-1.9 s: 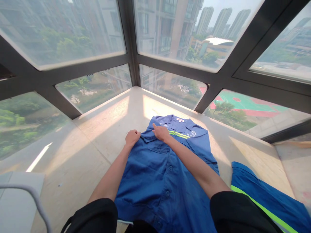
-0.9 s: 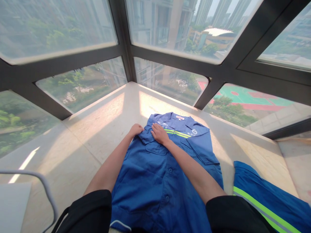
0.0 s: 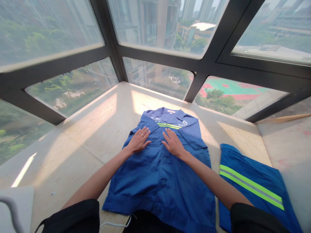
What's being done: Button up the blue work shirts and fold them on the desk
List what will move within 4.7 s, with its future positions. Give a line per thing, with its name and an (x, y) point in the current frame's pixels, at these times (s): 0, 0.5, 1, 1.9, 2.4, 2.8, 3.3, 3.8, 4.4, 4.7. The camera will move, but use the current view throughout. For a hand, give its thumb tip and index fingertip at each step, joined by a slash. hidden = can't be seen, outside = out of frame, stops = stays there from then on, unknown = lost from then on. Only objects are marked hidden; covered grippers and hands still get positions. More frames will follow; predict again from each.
blue work shirt with reflective stripes: (163, 159) (166, 153) (167, 148) (167, 153) (168, 154) (166, 157) (174, 164) (193, 205) (173, 169) (170, 156)
left hand: (150, 142)/(151, 132) (155, 143)/(155, 133) (176, 162)/(174, 149) (147, 197)/(146, 171) (137, 196)/(143, 193) (131, 195)/(135, 193) (129, 195)/(133, 189) (102, 228)/(106, 208) (144, 135)/(141, 136) (146, 124)/(143, 126)
right hand: (163, 142)/(162, 133) (181, 145)/(180, 136) (176, 161)/(174, 150) (187, 193)/(190, 173) (185, 220)/(182, 200) (194, 221)/(188, 213) (228, 216)/(221, 209) outside (212, 142)/(212, 145) (199, 126)/(200, 129)

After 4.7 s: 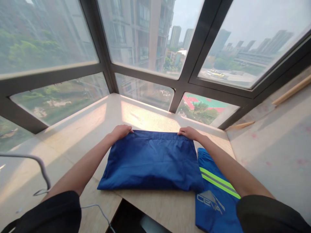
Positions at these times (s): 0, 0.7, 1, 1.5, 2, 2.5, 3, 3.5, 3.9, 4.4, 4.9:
blue work shirt with reflective stripes: (153, 161) (152, 159) (152, 159) (153, 158) (153, 158) (154, 157) (152, 155) (152, 157) (147, 156) (140, 156) (141, 156)
left hand: (132, 131)/(130, 133) (133, 130)/(131, 133) (136, 130)/(134, 129) (154, 143)/(153, 134) (142, 142)/(139, 133) (142, 139)/(138, 134) (157, 168)/(158, 157) (131, 168)/(128, 157) (124, 166)/(123, 154) (116, 153)/(115, 145) (168, 188)/(166, 172)
right hand: (178, 132)/(180, 135) (176, 132)/(177, 135) (173, 130)/(175, 132) (162, 142)/(164, 134) (170, 141)/(172, 134) (173, 140)/(175, 134) (156, 169)/(158, 157) (172, 168)/(172, 157) (168, 172)/(169, 160) (172, 198)/(168, 176) (181, 193)/(177, 194)

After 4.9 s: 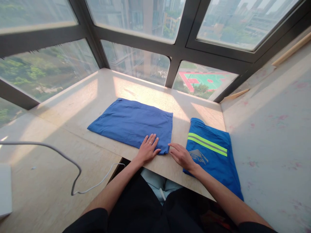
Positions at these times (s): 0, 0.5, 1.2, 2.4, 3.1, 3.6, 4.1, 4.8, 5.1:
blue work shirt with reflective stripes: (135, 126) (135, 124) (135, 125) (136, 126) (145, 133) (144, 134) (146, 137) stops
left hand: (161, 150)/(160, 139) (160, 149)/(159, 138) (160, 149)/(159, 138) (160, 149)/(159, 138) (156, 154)/(156, 143) (148, 154)/(145, 141) (140, 156)/(141, 149) (106, 139)/(104, 140) (106, 138)/(106, 137)
right hand: (171, 152)/(169, 154) (167, 153)/(165, 152) (167, 155)/(166, 155) (168, 154)/(167, 156) (187, 154)/(185, 152) (141, 131)/(144, 122) (143, 135)/(145, 125) (144, 135)/(146, 125) (140, 131)/(145, 126)

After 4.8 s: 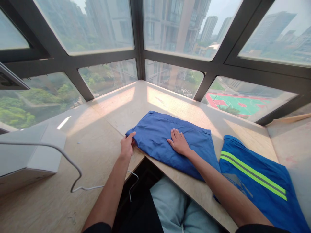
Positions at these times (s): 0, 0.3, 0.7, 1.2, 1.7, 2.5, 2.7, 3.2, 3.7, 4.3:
blue work shirt with reflective stripes: (171, 142) (171, 143) (175, 144) (183, 142) (192, 141) (195, 143) (196, 143) (197, 145) (193, 146) (185, 148)
left hand: (136, 132)/(133, 133) (135, 132)/(135, 132) (157, 134)/(159, 125) (170, 148)/(179, 135) (209, 163)/(219, 151) (212, 173)/(220, 166) (213, 178)/(223, 171) (178, 154)/(181, 138) (165, 154)/(176, 143) (169, 149)/(173, 143)

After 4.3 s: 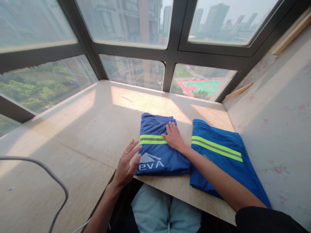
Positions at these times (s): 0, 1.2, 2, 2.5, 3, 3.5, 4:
left hand: (137, 156)/(142, 146) (155, 123)/(151, 118) (157, 126)/(152, 117) (164, 145)/(158, 134) (144, 191)/(144, 172) (139, 173)/(134, 164) (163, 158)/(159, 143)
right hand: (162, 135)/(166, 125) (159, 135)/(163, 122) (163, 128)/(168, 120) (164, 128)/(168, 120) (164, 127)/(168, 120) stops

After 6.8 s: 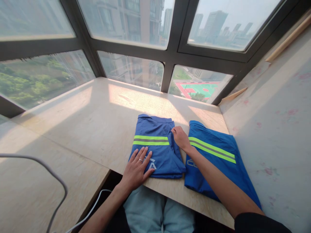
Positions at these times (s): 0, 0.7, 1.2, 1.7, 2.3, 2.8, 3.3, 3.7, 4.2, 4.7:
blue work shirt with reflective stripes: (156, 146) (157, 148) (158, 149) (153, 150) (136, 155) (133, 155) (146, 149) (214, 146) (220, 158) (215, 161)
left hand: (153, 169)/(153, 152) (128, 157)/(129, 157) (144, 164)/(141, 163) (134, 158)/(135, 158) (116, 176)/(116, 172) (119, 170)/(119, 168) (131, 172)/(129, 166) (200, 167)/(190, 157) (212, 169)/(204, 162) (206, 164)/(193, 146)
right hand: (173, 129)/(171, 131) (173, 138)/(175, 131) (167, 176)/(161, 172) (187, 165)/(172, 167) (159, 137)/(155, 141) (141, 130)/(144, 128) (159, 115)/(161, 115) (235, 114)/(234, 113) (232, 134)/(233, 133) (228, 130)/(233, 124)

